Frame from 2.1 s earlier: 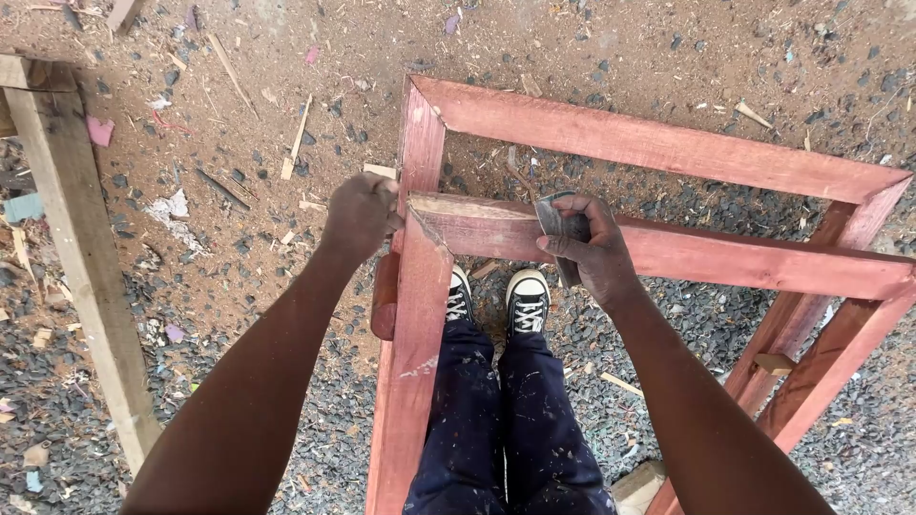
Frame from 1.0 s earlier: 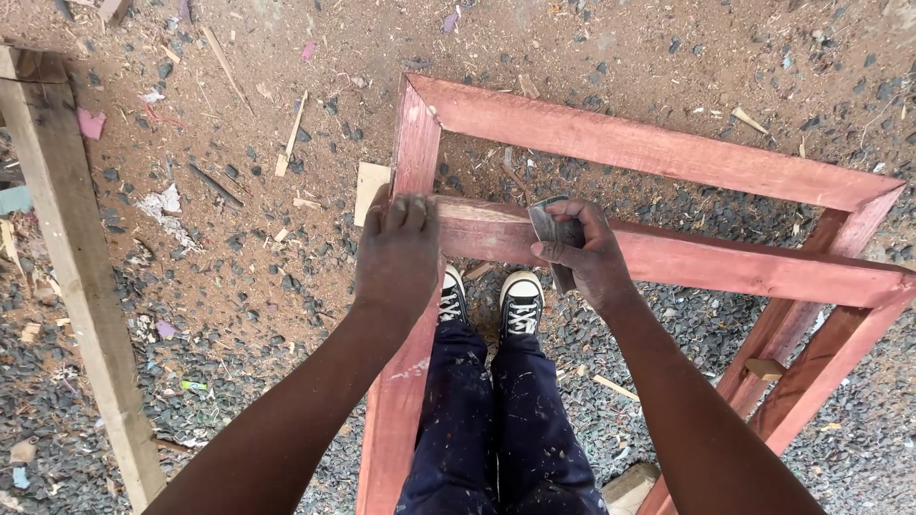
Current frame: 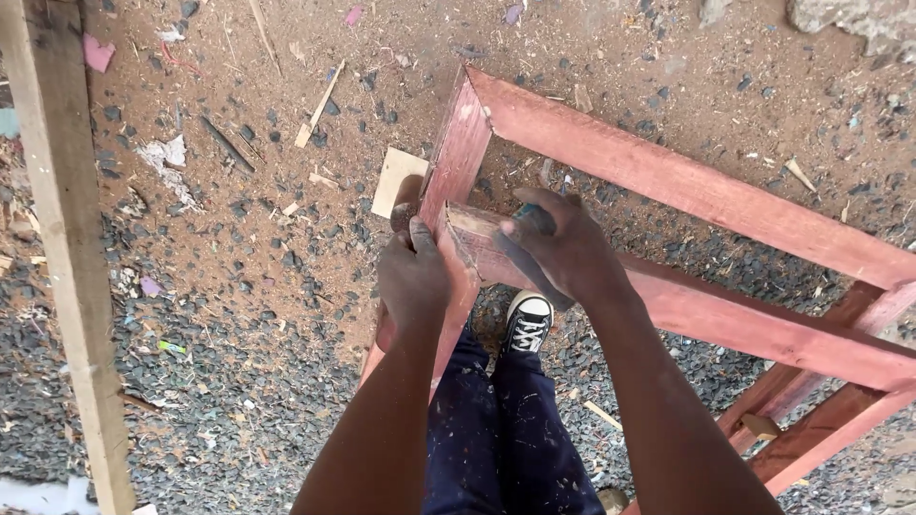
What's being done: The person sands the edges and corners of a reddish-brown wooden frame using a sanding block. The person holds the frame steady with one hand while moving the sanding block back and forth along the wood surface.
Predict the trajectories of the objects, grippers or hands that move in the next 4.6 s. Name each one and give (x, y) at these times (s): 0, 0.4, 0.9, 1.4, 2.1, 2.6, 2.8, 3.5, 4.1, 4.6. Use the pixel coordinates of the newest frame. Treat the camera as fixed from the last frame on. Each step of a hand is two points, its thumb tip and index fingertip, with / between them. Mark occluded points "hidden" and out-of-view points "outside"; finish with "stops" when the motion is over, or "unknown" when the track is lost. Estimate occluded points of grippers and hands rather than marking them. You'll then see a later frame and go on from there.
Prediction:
dark grey sanding block: (531, 255) (496, 241) (523, 230) (469, 215) (467, 231) (500, 239) (490, 238) (498, 220) (533, 246) (546, 215)
right hand: (512, 231)/(519, 193) (471, 208)/(471, 195) (493, 215)/(491, 202) (444, 194)/(442, 180) (454, 189)/(475, 177) (457, 206)/(480, 217) (448, 215)/(437, 206) (448, 218)/(471, 219) (498, 204)/(524, 168) (522, 226)/(510, 206)

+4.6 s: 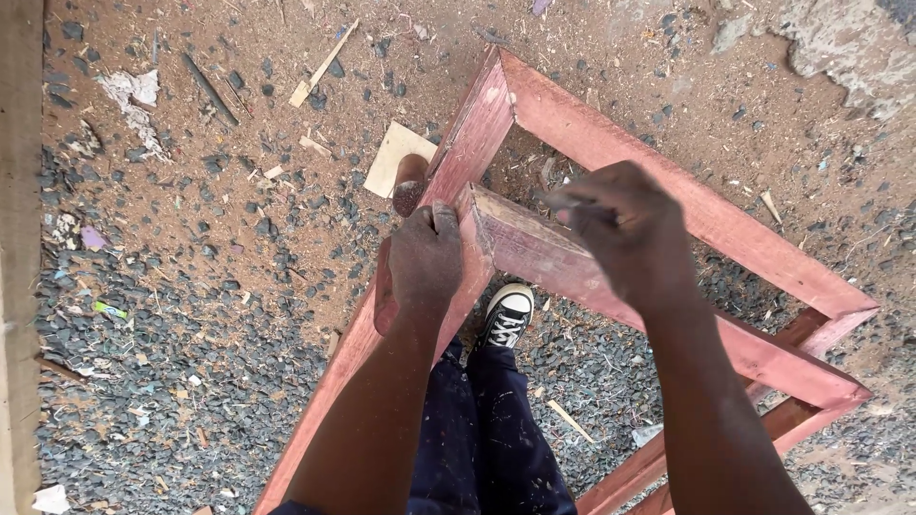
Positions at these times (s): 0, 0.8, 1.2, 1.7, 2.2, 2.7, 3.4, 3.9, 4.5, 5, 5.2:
dark grey sanding block: (590, 210) (531, 220) (526, 216) (538, 210) (509, 202) (523, 225) (526, 227) (520, 220) (505, 201) (531, 240) (501, 224)
right hand: (562, 218)/(553, 197) (525, 226)/(508, 211) (506, 219)/(495, 206) (533, 220)/(516, 201) (518, 194)/(511, 184) (517, 197)/(533, 175) (519, 211)/(528, 208) (510, 199)/(525, 191) (501, 184)/(516, 170) (518, 243)/(492, 211) (502, 221)/(486, 195)

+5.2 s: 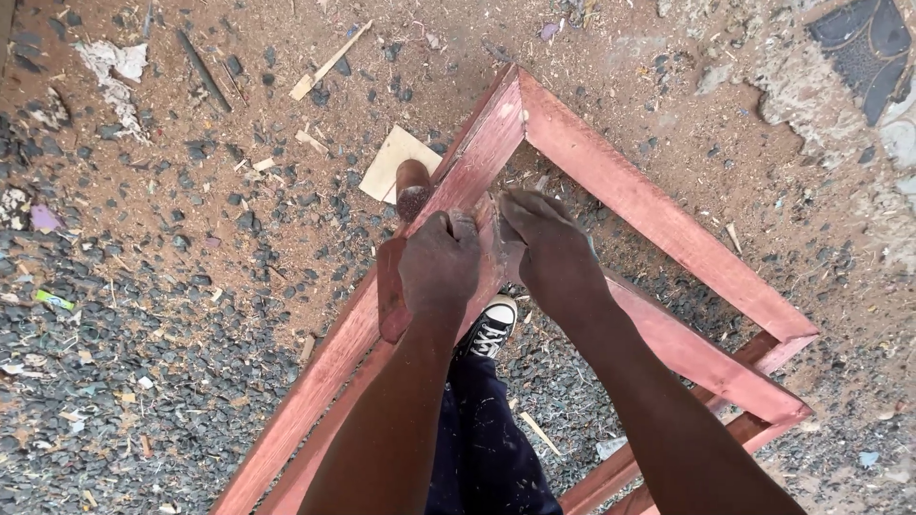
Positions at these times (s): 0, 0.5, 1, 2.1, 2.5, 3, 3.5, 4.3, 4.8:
dark grey sanding block: (518, 235) (519, 234) (521, 243) (515, 228) (523, 247) (515, 229) (521, 240) (601, 239) (532, 249)
right hand: (520, 232)/(504, 205) (521, 248)/(501, 209) (519, 253)/(505, 218) (523, 231)/(502, 200) (527, 253)/(504, 225) (520, 226)/(498, 200) (516, 244)/(496, 219) (580, 205)/(585, 168) (518, 214)/(524, 188)

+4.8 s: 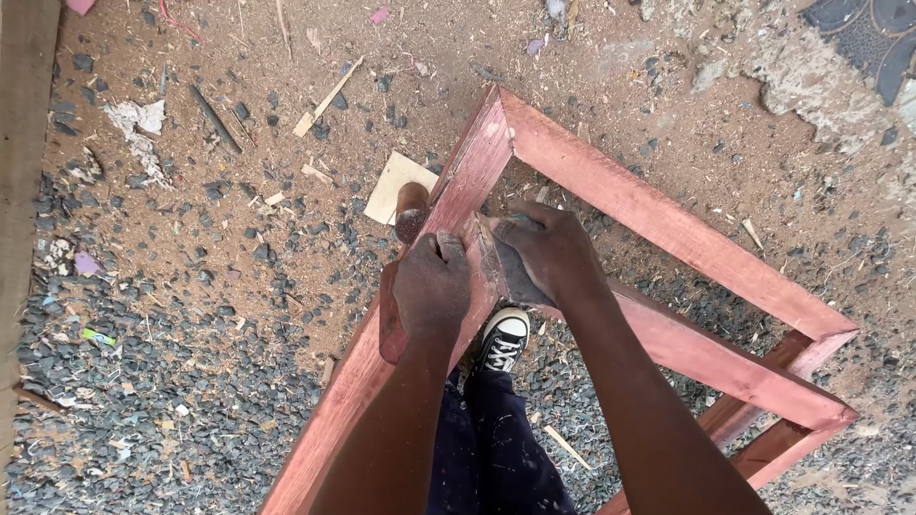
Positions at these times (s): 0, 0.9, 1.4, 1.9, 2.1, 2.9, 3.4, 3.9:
dark grey sanding block: (520, 266) (507, 269) (503, 261) (543, 288) (546, 274) (545, 283) (563, 267) (530, 275)
right hand: (501, 233)/(509, 206) (492, 228)/(497, 215) (493, 218)/(494, 204) (524, 235)/(517, 238) (495, 236)/(477, 216) (508, 211)/(500, 210) (535, 238)/(547, 229) (508, 236)/(516, 229)

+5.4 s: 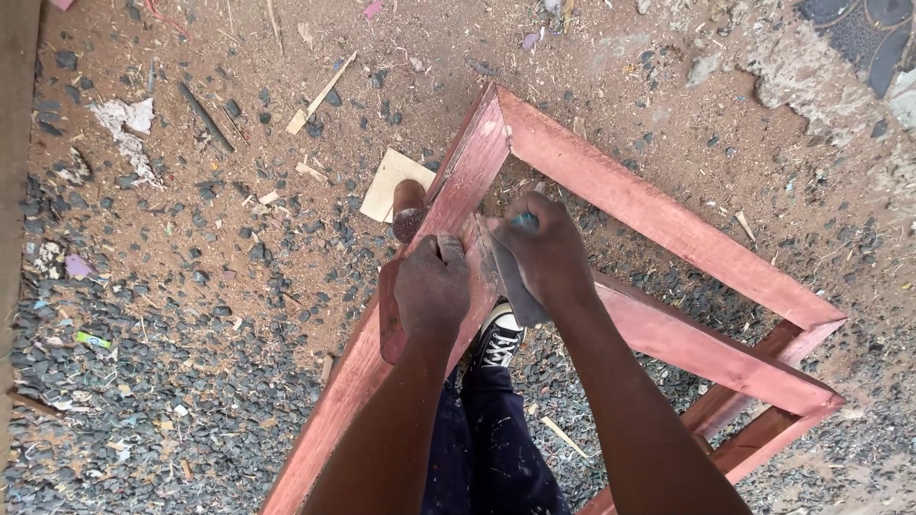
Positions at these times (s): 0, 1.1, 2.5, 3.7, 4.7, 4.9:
dark grey sanding block: (517, 272) (591, 345) (596, 352) (589, 350) stops
left hand: (443, 237)/(448, 270) (434, 246)/(414, 214) (524, 308)/(535, 268) (569, 319)/(590, 278) (516, 258)/(502, 228) (454, 257)/(485, 236)
right hand: (496, 227)/(504, 220) (589, 261)/(580, 298) (589, 260)/(579, 301) (580, 258)/(575, 292) stops

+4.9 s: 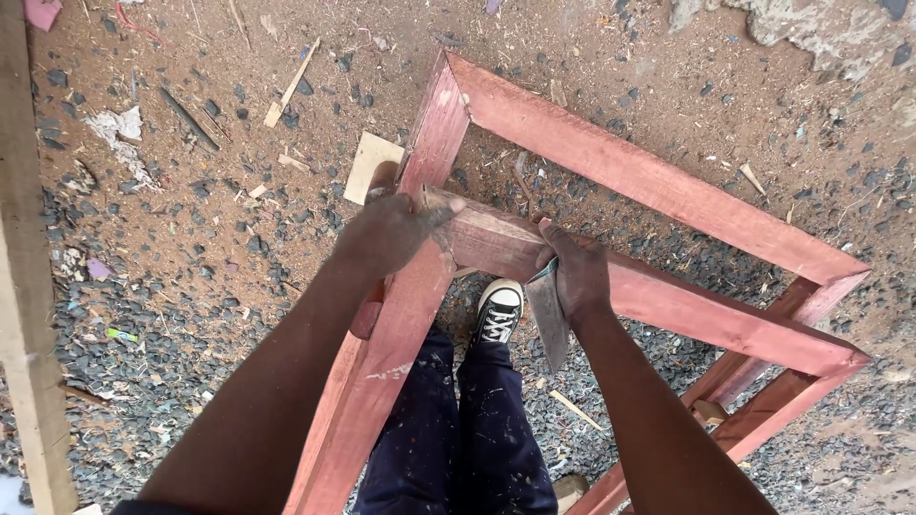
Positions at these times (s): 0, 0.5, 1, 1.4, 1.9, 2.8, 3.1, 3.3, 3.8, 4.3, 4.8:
dark grey sanding block: (547, 312) (545, 314) (583, 261) (554, 198) (491, 230) (485, 208) (488, 204) (477, 213) stops
left hand: (410, 233)/(440, 210) (421, 186)/(429, 230) (412, 199)/(421, 237) (408, 198)/(418, 236) stops
right hand: (543, 225)/(537, 260) (544, 220)/(537, 260) (572, 191)/(529, 222) (556, 184)/(554, 147) (482, 228)/(455, 220) (478, 202)/(445, 194) (485, 199)/(457, 197) (474, 210)/(442, 204) (474, 204)/(444, 201) (473, 205)/(446, 202) (473, 212)/(444, 205)

